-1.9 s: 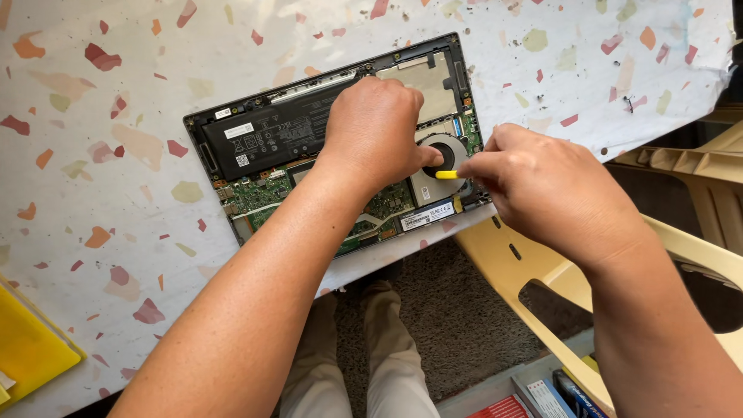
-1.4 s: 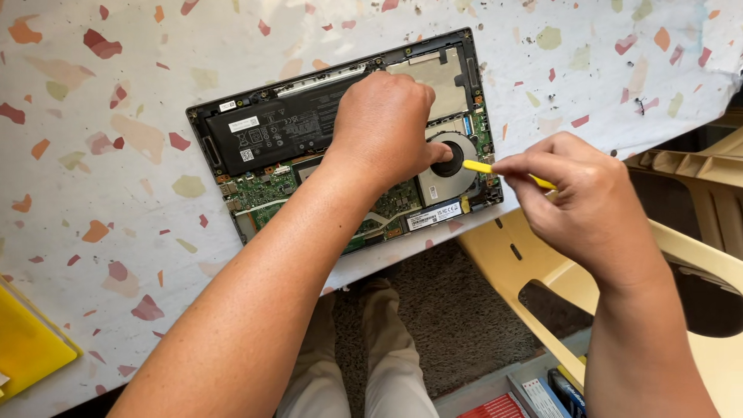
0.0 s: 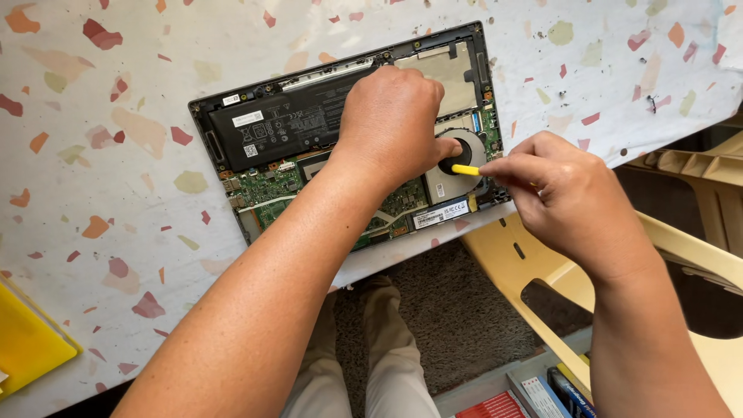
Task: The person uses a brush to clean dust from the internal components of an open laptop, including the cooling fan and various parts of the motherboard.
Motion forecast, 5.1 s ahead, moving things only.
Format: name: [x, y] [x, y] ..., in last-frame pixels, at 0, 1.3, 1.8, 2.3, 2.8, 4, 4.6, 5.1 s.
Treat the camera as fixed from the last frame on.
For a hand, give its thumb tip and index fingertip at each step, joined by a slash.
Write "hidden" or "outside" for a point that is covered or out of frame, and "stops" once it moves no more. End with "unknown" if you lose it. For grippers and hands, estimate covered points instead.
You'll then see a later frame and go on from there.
small yellow brush: [492, 175] [497, 175] [495, 172] [508, 168] [498, 171] [498, 177] stops
right hand: [522, 181]/[487, 170] [525, 176]/[489, 169] [520, 174]/[486, 168] [535, 176]/[503, 165] [524, 178]/[487, 167] [506, 179]/[491, 170] [506, 178]/[493, 171] [510, 180]/[495, 174]

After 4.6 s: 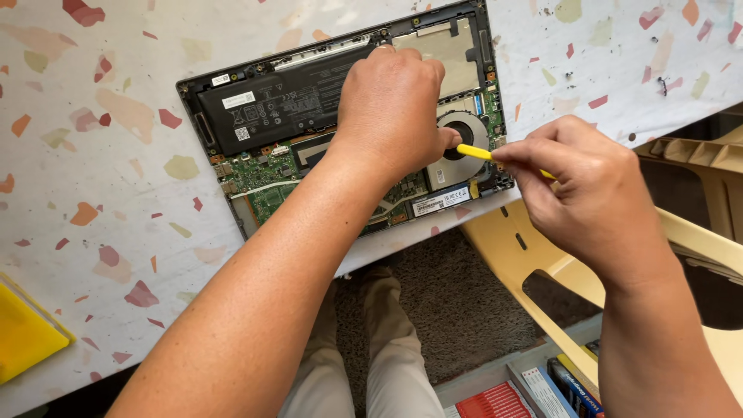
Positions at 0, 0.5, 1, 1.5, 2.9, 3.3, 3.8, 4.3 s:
right hand: [509, 162]/[496, 155] [513, 164]/[498, 158] [515, 165]/[501, 158] [519, 166]/[504, 159] [497, 169]/[487, 160] [506, 167]/[493, 158] [510, 170]/[498, 159] [528, 170]/[508, 161]

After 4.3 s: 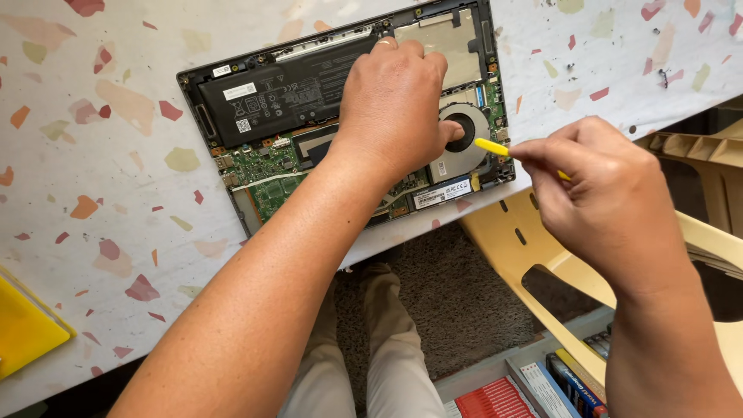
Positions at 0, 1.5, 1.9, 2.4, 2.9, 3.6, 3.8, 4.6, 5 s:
small yellow brush: [521, 157] [502, 157] [499, 158] [514, 154] [518, 156] [520, 141] [534, 143] [510, 159] [505, 158]
right hand: [531, 162]/[511, 153] [517, 160]/[498, 153] [513, 163]/[495, 154] [520, 156]/[503, 153] [535, 154]/[515, 147] [531, 143]/[518, 133] [543, 145]/[528, 133] [522, 160]/[506, 151] [517, 156]/[501, 151]

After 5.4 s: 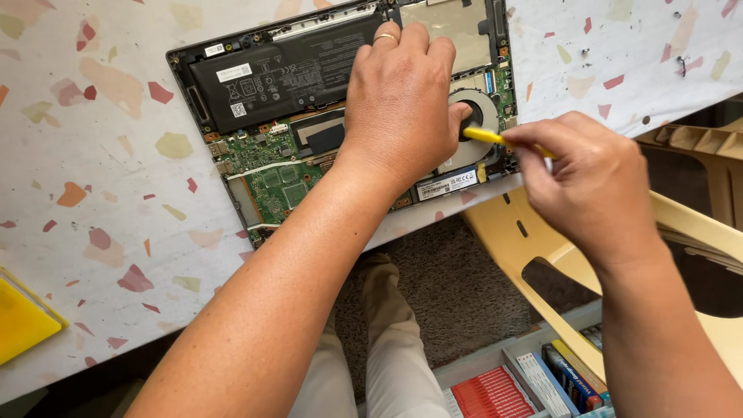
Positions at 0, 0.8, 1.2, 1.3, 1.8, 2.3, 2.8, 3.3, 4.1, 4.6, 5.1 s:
small yellow brush: [509, 143] [512, 156] [514, 147] [521, 143] [510, 153] [517, 141] [518, 145] [512, 139] [529, 147] [507, 143] [518, 132]
right hand: [529, 144]/[509, 134] [522, 156]/[505, 147] [529, 147]/[514, 139] [536, 144]/[521, 135] [527, 147]/[512, 136] [530, 141]/[517, 126] [526, 144]/[512, 130] [522, 141]/[509, 128] [535, 147]/[525, 130] [521, 143]/[506, 126] [530, 129]/[515, 116]

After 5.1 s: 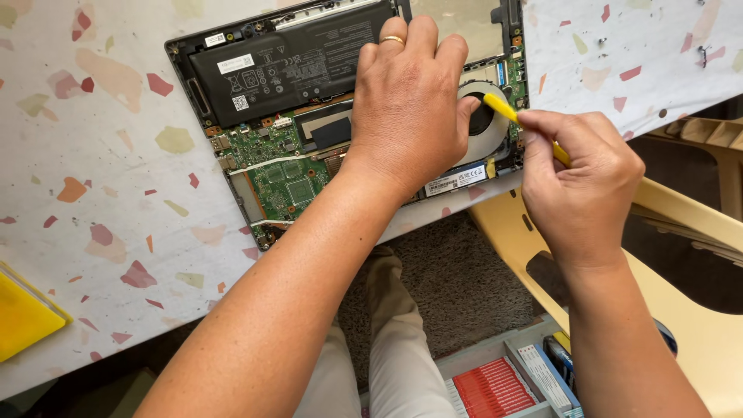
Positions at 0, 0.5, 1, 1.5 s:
small yellow brush: [527, 127] [547, 128] [528, 135] [528, 131]
right hand: [540, 124]/[524, 111] [553, 126]/[545, 113] [533, 137]/[522, 124] [535, 134]/[522, 120]

